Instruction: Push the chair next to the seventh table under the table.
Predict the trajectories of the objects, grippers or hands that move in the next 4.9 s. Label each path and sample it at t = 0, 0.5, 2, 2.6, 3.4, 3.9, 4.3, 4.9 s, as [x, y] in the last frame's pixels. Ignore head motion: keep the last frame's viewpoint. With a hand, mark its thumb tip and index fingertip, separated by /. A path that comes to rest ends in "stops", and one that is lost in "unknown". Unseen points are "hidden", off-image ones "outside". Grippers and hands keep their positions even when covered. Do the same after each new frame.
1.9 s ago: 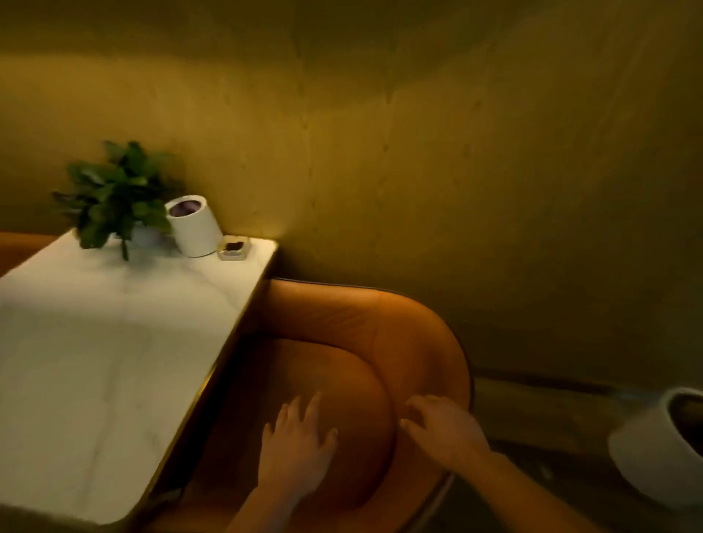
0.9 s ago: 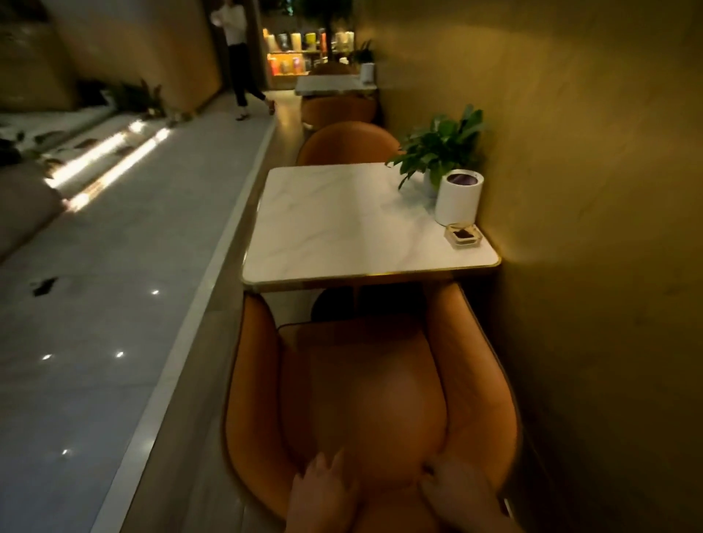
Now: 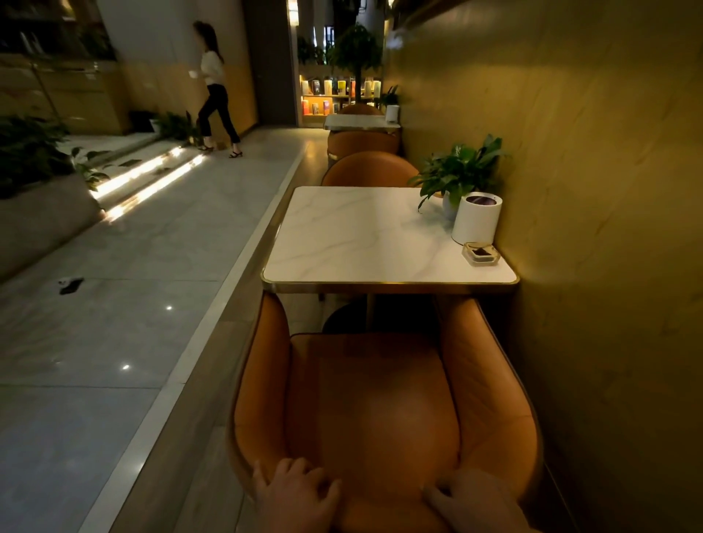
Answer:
orange leather armchair: [379, 420] [397, 430] [399, 425] [409, 431] [408, 424] [410, 421] stops
left hand: [346, 475]/[334, 478] [360, 478]/[348, 489] [382, 479]/[370, 488] [375, 485]/[363, 490] [383, 471]/[370, 493] [383, 469]/[372, 496] [390, 463]/[383, 470] [389, 464]/[382, 474]
right hand: [413, 475]/[435, 503] [435, 491]/[458, 512] [474, 474]/[484, 499] [467, 473]/[467, 480] [477, 468]/[484, 487] [477, 465]/[493, 491] [475, 457]/[486, 472] [477, 461]/[490, 482]

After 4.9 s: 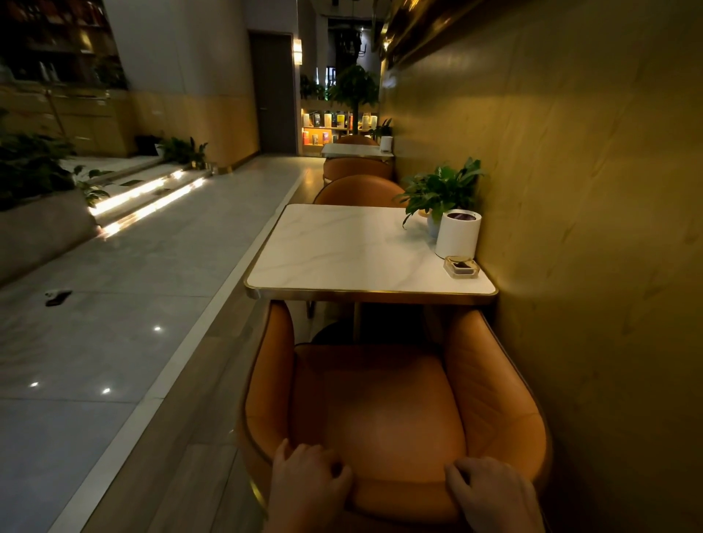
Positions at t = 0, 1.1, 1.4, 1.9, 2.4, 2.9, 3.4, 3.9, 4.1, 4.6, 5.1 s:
left hand: [353, 455]/[345, 467] [346, 464]/[335, 478] [349, 460]/[334, 484] [351, 458]/[343, 488] [349, 458]/[343, 484] [346, 457]/[334, 460] [334, 428]/[317, 386] [303, 439]/[289, 403] [322, 439]/[311, 415] [336, 457]/[326, 468] [329, 459]/[318, 466]
right hand: [440, 452]/[455, 476] [444, 464]/[454, 489] [453, 459]/[469, 491] [456, 458]/[471, 493] [448, 459]/[454, 473] [445, 462]/[451, 471] [449, 437]/[454, 419] [443, 461]/[459, 451] [446, 450]/[459, 447] [428, 462]/[443, 486] [458, 450]/[469, 438]

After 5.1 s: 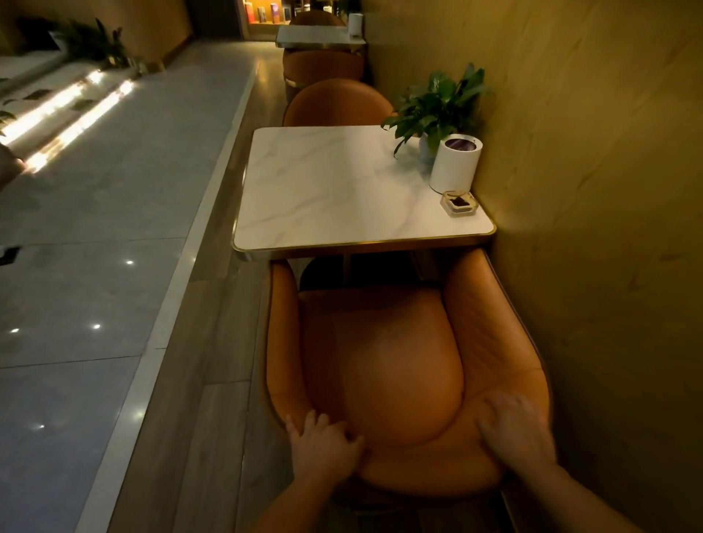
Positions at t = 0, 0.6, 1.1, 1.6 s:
left hand: [362, 433]/[349, 433] [340, 430]/[334, 426] [347, 433]/[340, 431] [340, 416]/[333, 417]
right hand: [474, 410]/[481, 394] [498, 424]/[499, 399] [511, 423]/[498, 395] [470, 400]/[480, 380]

